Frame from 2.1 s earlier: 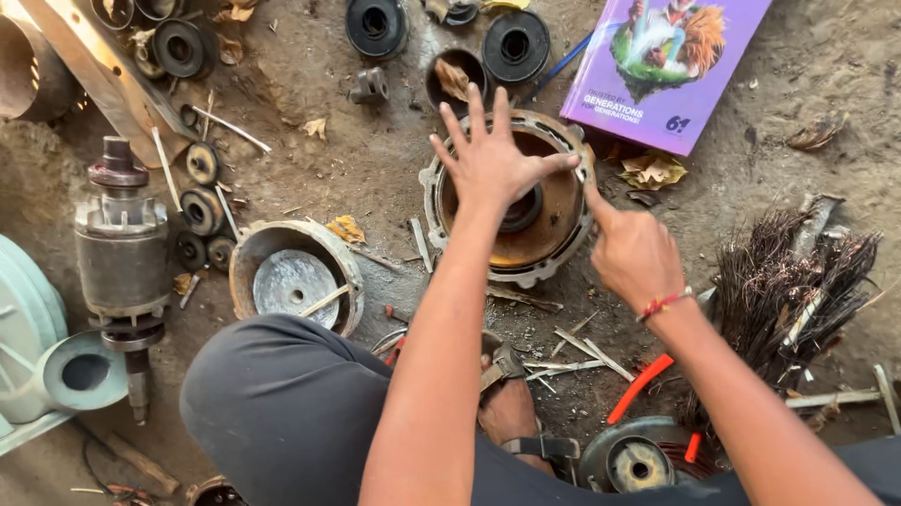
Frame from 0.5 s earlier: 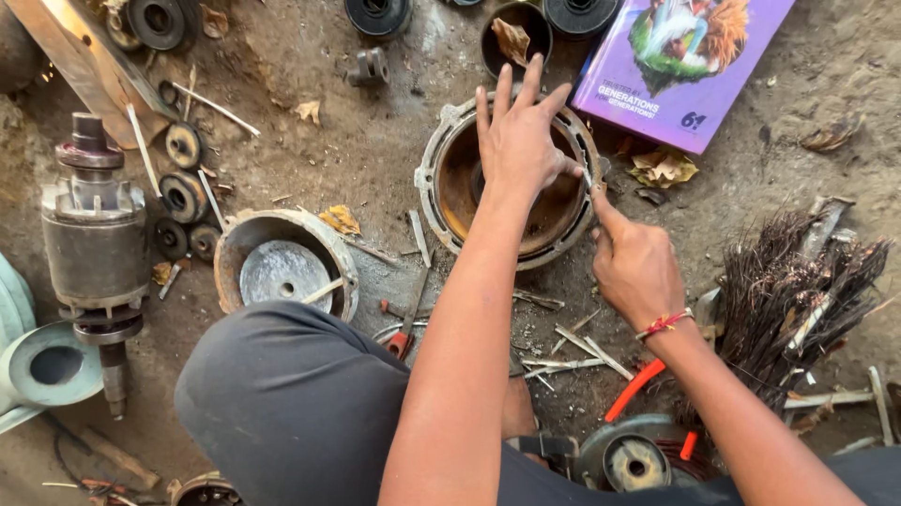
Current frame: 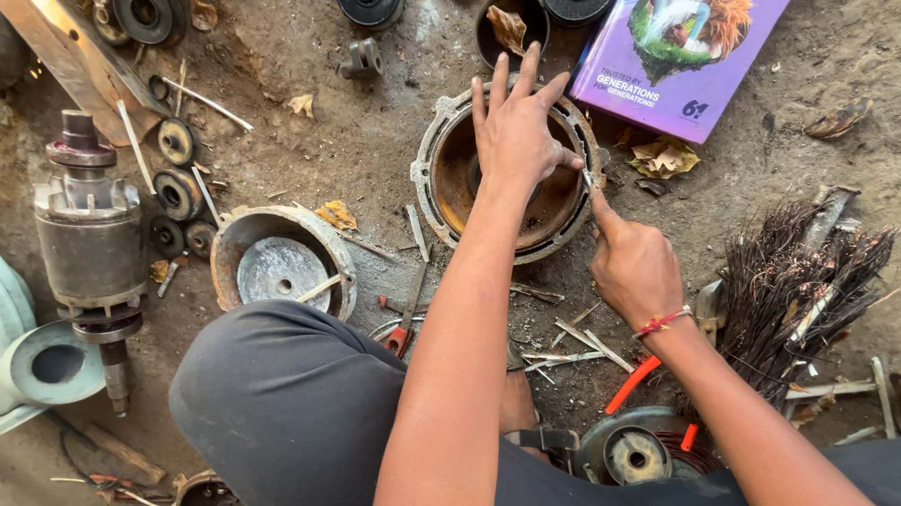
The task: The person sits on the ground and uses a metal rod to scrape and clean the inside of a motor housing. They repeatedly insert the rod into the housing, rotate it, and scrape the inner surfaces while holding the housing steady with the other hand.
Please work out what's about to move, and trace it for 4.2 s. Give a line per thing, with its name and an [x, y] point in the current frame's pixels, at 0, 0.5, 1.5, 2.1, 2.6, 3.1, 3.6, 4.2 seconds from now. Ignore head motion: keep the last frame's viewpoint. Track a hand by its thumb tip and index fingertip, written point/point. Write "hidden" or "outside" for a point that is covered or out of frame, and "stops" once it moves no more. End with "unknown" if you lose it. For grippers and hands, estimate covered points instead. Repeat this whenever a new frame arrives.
round rusty motor housing: [507, 173] [505, 170] [505, 173] [506, 171] [505, 170] [506, 167] [512, 190] [558, 248]
metal scraping rod: [588, 181] [587, 166] [580, 142] [578, 135] [571, 127] [564, 108] [651, 211] [700, 204]
left hand: [577, 175]/[564, 74] [576, 171]/[563, 73] [574, 170]/[564, 74] [557, 166]/[569, 75] [523, 128]/[459, 55] [462, 88]/[445, 91] [441, 103]/[420, 125] [528, 191]/[495, 199]
right hand: [603, 227]/[590, 186] [603, 205]/[588, 168] [604, 179]/[579, 142] [610, 172]/[575, 132] [600, 161]/[574, 133] [620, 145]/[571, 121] [671, 245]/[641, 199] [712, 241]/[702, 193]

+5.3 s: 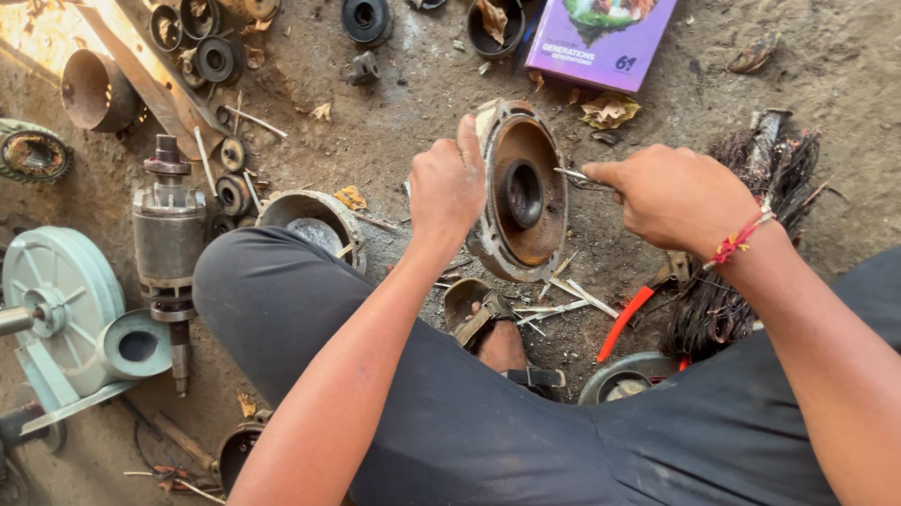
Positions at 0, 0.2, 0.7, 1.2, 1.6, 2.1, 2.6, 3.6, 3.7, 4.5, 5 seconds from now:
round rusty motor housing: [518, 191] [519, 192] [511, 193] [498, 188] [498, 185] [500, 187] [506, 184] [521, 175] [519, 175] [524, 173] [516, 175]
metal scraping rod: [576, 174] [577, 174] [542, 191] [521, 158] [483, 189] [524, 163] [560, 172] [594, 150] [557, 127] [572, 127] [555, 151]
left hand: [469, 119]/[466, 167] [469, 119]/[465, 171] [481, 125]/[453, 168] [467, 126]/[440, 158] [466, 125]/[439, 161] [468, 125]/[441, 159] [477, 119]/[449, 151] [521, 101]/[486, 128] [519, 104]/[482, 131] [526, 101]/[490, 128] [507, 105]/[473, 133]
right hand: [639, 196]/[585, 167] [639, 192]/[588, 164] [577, 220]/[547, 184] [541, 192]/[530, 160] [531, 217]/[499, 190] [534, 195]/[525, 173] [598, 196]/[568, 176] [620, 170]/[596, 155] [616, 153]/[580, 139] [608, 145]/[597, 142] [573, 173]/[558, 159]

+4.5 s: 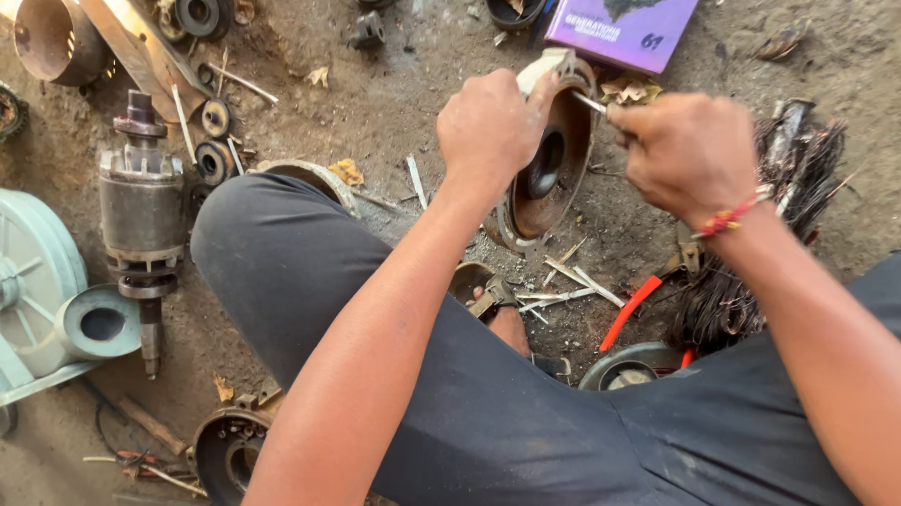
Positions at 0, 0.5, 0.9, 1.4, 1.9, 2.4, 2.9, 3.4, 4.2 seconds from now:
metal scraping rod: [595, 107] [578, 131] [591, 136] [572, 139] [567, 143] [573, 171] [556, 192] [542, 239] [555, 223]
left hand: [554, 75]/[509, 102] [532, 78]/[490, 108] [541, 80]/[498, 113] [537, 82]/[492, 113] [553, 85]/[505, 116] [559, 82]/[510, 112] [546, 79]/[499, 107] [533, 81]/[488, 109] [546, 89]/[501, 110]
right hand: [632, 127]/[619, 123] [596, 155]/[579, 139] [596, 164]/[588, 142] [594, 161]/[586, 148] [595, 169]/[586, 147] [606, 192]/[571, 167] [568, 224]/[561, 204] [562, 265]/[539, 226] [579, 237]/[562, 223]

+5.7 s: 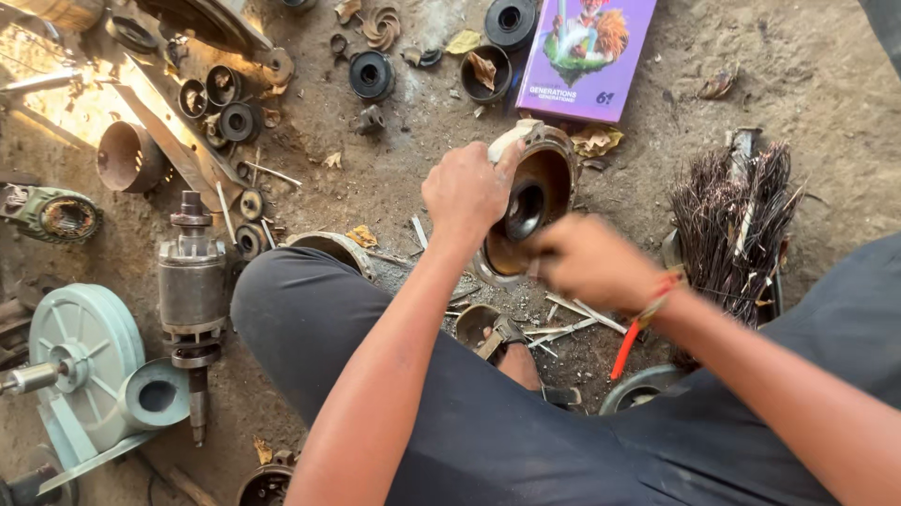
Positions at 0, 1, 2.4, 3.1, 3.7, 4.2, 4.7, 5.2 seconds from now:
round rusty motor housing: [527, 201] [537, 202] [552, 189] [533, 199] [533, 202] stops
metal scraping rod: [527, 253] [565, 265] [586, 251] [533, 218] [550, 175] [545, 180] [548, 189] [569, 181]
left hand: [521, 144]/[485, 165] [535, 137]/[505, 162] [555, 125]/[524, 135] [519, 132]/[492, 147] [519, 134]/[495, 148] [519, 136]/[488, 148] [524, 138]/[493, 149] [517, 142]/[486, 157]
right hand: [546, 274]/[536, 261] [597, 254]/[581, 245] [625, 251]/[598, 240] [570, 216]/[550, 198] [572, 191]/[567, 183] [570, 193]/[570, 193] [570, 197]/[563, 191] [569, 194]/[562, 197]

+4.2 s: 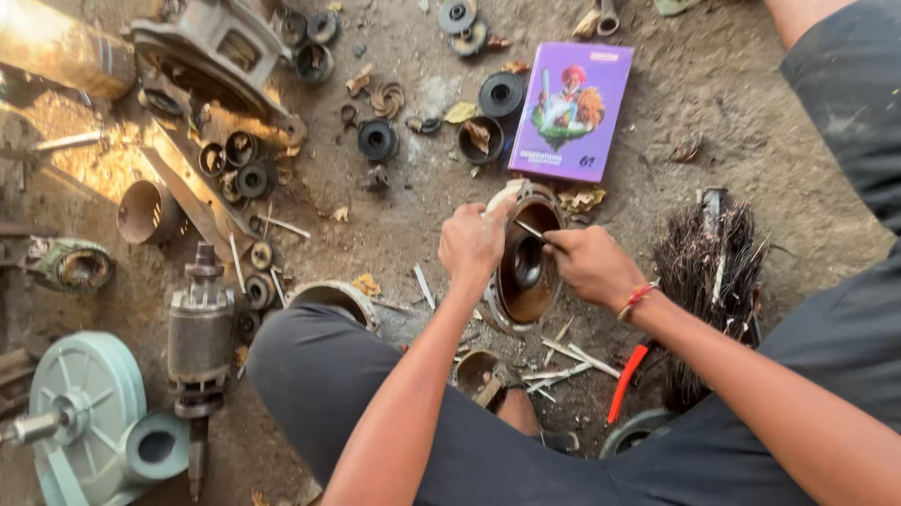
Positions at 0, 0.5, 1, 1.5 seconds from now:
metal scraping rod: [535, 233] [539, 242] [558, 234] [560, 237]

